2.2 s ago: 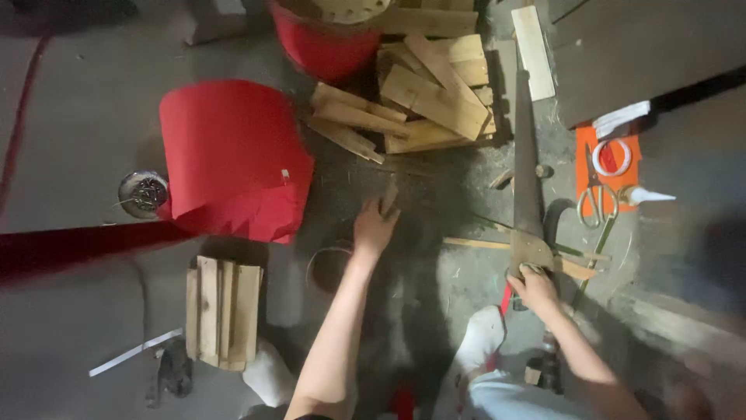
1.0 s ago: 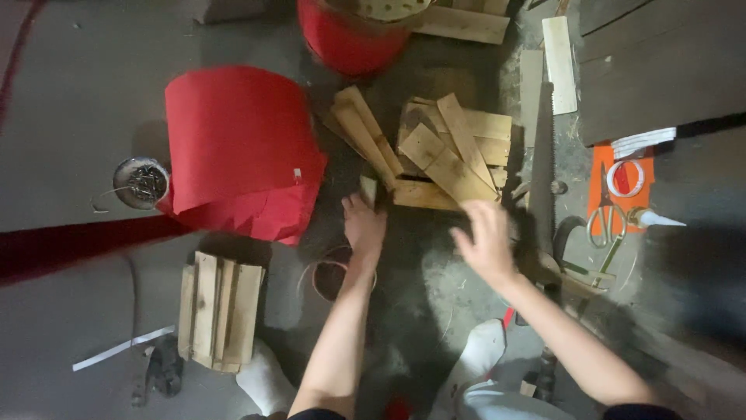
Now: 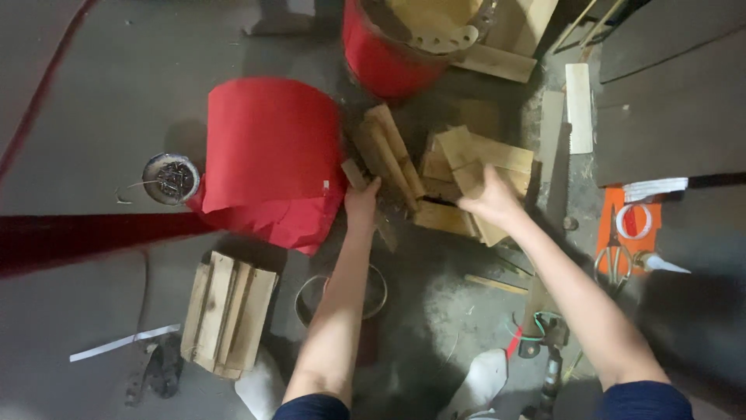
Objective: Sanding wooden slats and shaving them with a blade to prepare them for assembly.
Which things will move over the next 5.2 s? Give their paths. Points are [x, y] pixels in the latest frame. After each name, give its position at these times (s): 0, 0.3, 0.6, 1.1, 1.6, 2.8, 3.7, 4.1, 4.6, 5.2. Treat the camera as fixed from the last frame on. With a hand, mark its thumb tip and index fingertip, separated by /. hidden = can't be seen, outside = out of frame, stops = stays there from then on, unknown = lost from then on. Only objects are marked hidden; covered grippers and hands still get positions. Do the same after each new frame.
hand saw with green cord: [552, 222] [552, 222] [552, 222] [552, 222] [552, 222] [559, 246] [587, 262] [536, 299] [509, 293] [519, 299]
thin wooden slat: [369, 204] [369, 210] [345, 179] [338, 202] [408, 217] [377, 266] [441, 279] [434, 263] [416, 260] [431, 266]
small slatted wooden stool: [476, 184] [476, 184] [476, 184] [476, 184] [462, 200] [428, 270] stops
bunch of loose wooden planks: [473, 181] [383, 140] [372, 159] stops
left hand: [383, 178]/[363, 179] [363, 157]/[357, 175] [363, 162]/[342, 168] [357, 195]/[335, 169] [425, 222]/[403, 220] [439, 252]/[418, 214] [466, 293]/[468, 256] [455, 266]/[457, 260] [450, 260]/[457, 241] [451, 263]/[463, 248]
right hand: [455, 208]/[484, 167] [378, 169]/[396, 125] [365, 171]/[382, 147] [385, 175]/[399, 136] [482, 209]/[509, 188] [521, 335]/[535, 317] [557, 317]/[554, 331] [523, 380]/[525, 396] [514, 381]/[519, 382] [513, 387]/[524, 404]

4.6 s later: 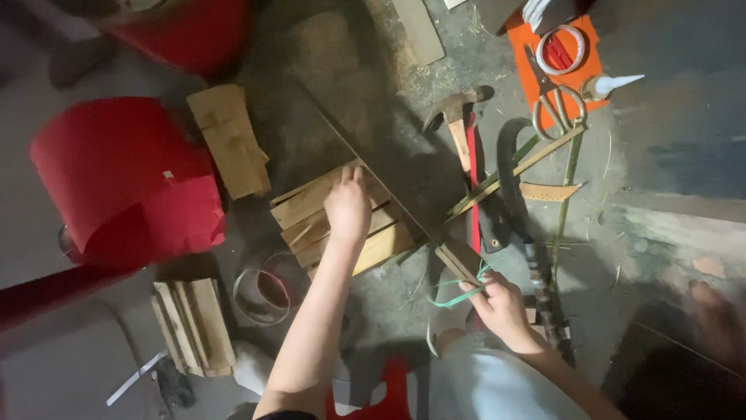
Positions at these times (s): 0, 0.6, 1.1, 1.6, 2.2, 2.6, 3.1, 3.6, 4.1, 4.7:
hand saw with green cord: [402, 208] [411, 210] [412, 207] [418, 207] [419, 210] [427, 209] [422, 211] [424, 211] [417, 212] [425, 199]
left hand: [364, 197]/[359, 176] [357, 202]/[365, 181] [366, 193]/[371, 183] [366, 190]/[362, 186] [366, 180]/[360, 181] [363, 182]/[361, 182] [350, 184]/[354, 185] [352, 185]/[358, 183] [354, 187]/[358, 186] [356, 190]/[363, 185]
right hand: [466, 287]/[477, 285] [469, 293]/[487, 305] [471, 292]/[484, 300] [470, 295]/[481, 311] [465, 294]/[478, 309] [466, 284]/[482, 301] [478, 291]/[489, 307] [469, 285]/[479, 307] [457, 278]/[472, 293] [475, 283]/[484, 301]

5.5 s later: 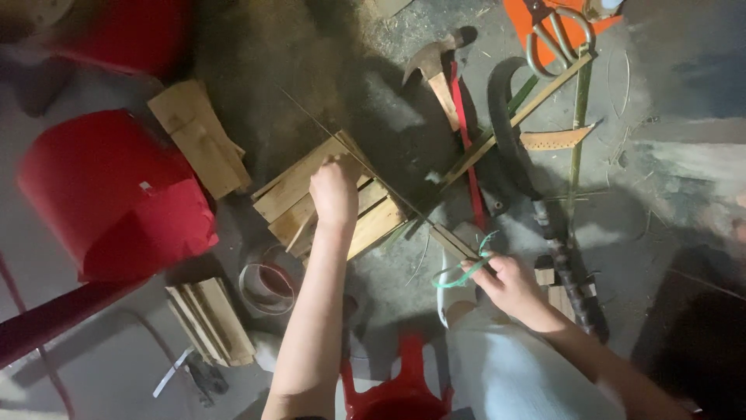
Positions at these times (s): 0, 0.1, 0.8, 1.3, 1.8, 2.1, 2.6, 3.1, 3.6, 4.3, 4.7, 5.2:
hand saw with green cord: [394, 192] [397, 192] [398, 193] [397, 193] [405, 183] [408, 191] [408, 190] [409, 190] [416, 175] [404, 193] stops
thin wooden slat: [315, 212] [315, 211] [319, 213] [314, 211] [319, 204] [323, 203] [323, 204] [327, 201] [324, 211] [312, 201] stops
left hand: [339, 172]/[344, 170] [332, 172]/[338, 173] [337, 175]/[342, 172] [342, 173]/[348, 169] [344, 166]/[349, 158] [348, 164]/[356, 162] [348, 171]/[356, 163] [352, 172]/[357, 163] [377, 181]/[352, 150] [342, 170]/[349, 164] [341, 171]/[345, 172] [346, 178]/[353, 174]
right hand: [467, 267]/[474, 284] [473, 270]/[481, 286] [462, 267]/[477, 281] [459, 261]/[474, 277] [473, 264]/[481, 279] [463, 256]/[470, 271] [455, 252]/[466, 262] [472, 268]/[480, 281] [478, 253]/[488, 271] [471, 269]/[484, 287] [471, 273]/[485, 287] [451, 263]/[470, 277]

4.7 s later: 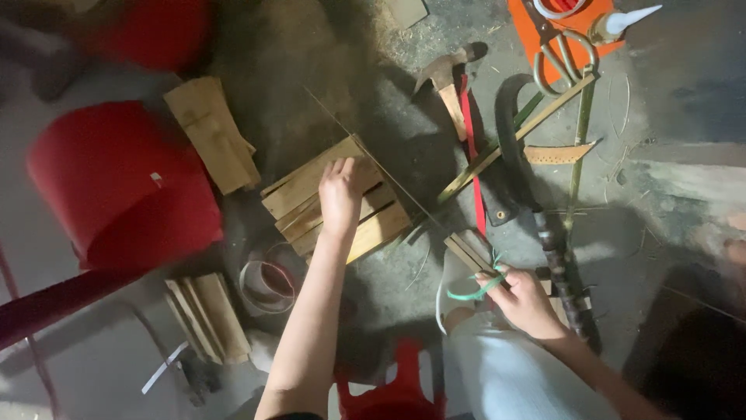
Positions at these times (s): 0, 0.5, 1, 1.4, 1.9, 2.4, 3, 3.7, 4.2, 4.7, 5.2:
hand saw with green cord: [410, 196] [409, 196] [414, 194] [420, 202] [420, 203] [424, 203] [422, 199] [427, 205] [410, 184] stops
left hand: [351, 172]/[355, 172] [356, 178]/[363, 175] [358, 179]/[364, 174] [344, 187]/[352, 177] [359, 174]/[363, 174] [358, 175]/[361, 172] [368, 175]/[369, 175] [369, 176]/[370, 172] [373, 174]/[370, 172] [365, 179]/[368, 176] [363, 175]/[367, 177]
right hand: [475, 277]/[489, 291] [457, 266]/[475, 280] [459, 253]/[470, 271] [495, 292]/[495, 303] [476, 280]/[486, 296] [474, 275]/[486, 291] [472, 265]/[483, 279] [474, 275]/[489, 289] [480, 269]/[493, 293] [485, 281]/[488, 293] [487, 281]/[487, 293]

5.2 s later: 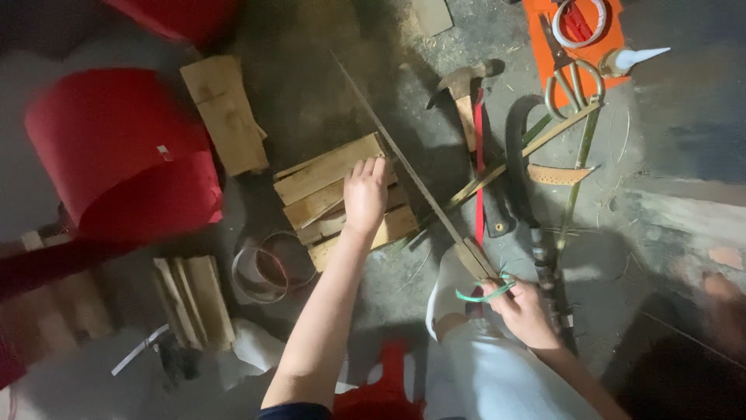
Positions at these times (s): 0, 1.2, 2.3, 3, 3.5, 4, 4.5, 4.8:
hand saw with green cord: [424, 190] [428, 200] [433, 207] [426, 196] [436, 210] [427, 198] [430, 198] [431, 188]
right hand: [487, 289]/[485, 300] [467, 263]/[476, 284] [470, 270]/[475, 286] [470, 275]/[475, 293] [481, 286]/[487, 303] [462, 268]/[467, 285] [475, 275]/[478, 290] [477, 263]/[480, 281]

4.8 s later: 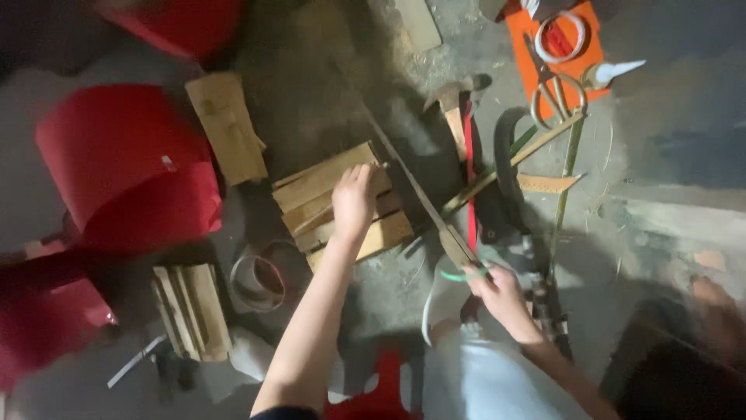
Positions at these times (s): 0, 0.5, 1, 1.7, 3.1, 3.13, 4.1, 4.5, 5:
hand saw with green cord: [422, 195] [452, 205] [425, 178] [431, 183] [416, 198] [416, 198] [420, 203] [419, 205] [427, 197]
thin wooden slat: [335, 203] [364, 210] [361, 236] [343, 195] [340, 206] stops
left hand: [366, 181]/[369, 175] [371, 213]/[366, 201] [341, 186]/[343, 180] [315, 209]/[291, 192] [374, 182]/[374, 177] [372, 182]/[374, 176] [371, 188]/[377, 176] [367, 187]/[374, 171] [373, 185]/[377, 178]
right hand: [467, 268]/[470, 286] [487, 272]/[497, 300] [484, 280]/[489, 303] [482, 273]/[492, 300] [472, 289]/[470, 293] [473, 289]/[470, 294] [478, 293]/[470, 291] [467, 284]/[473, 295] [485, 294]/[479, 294]

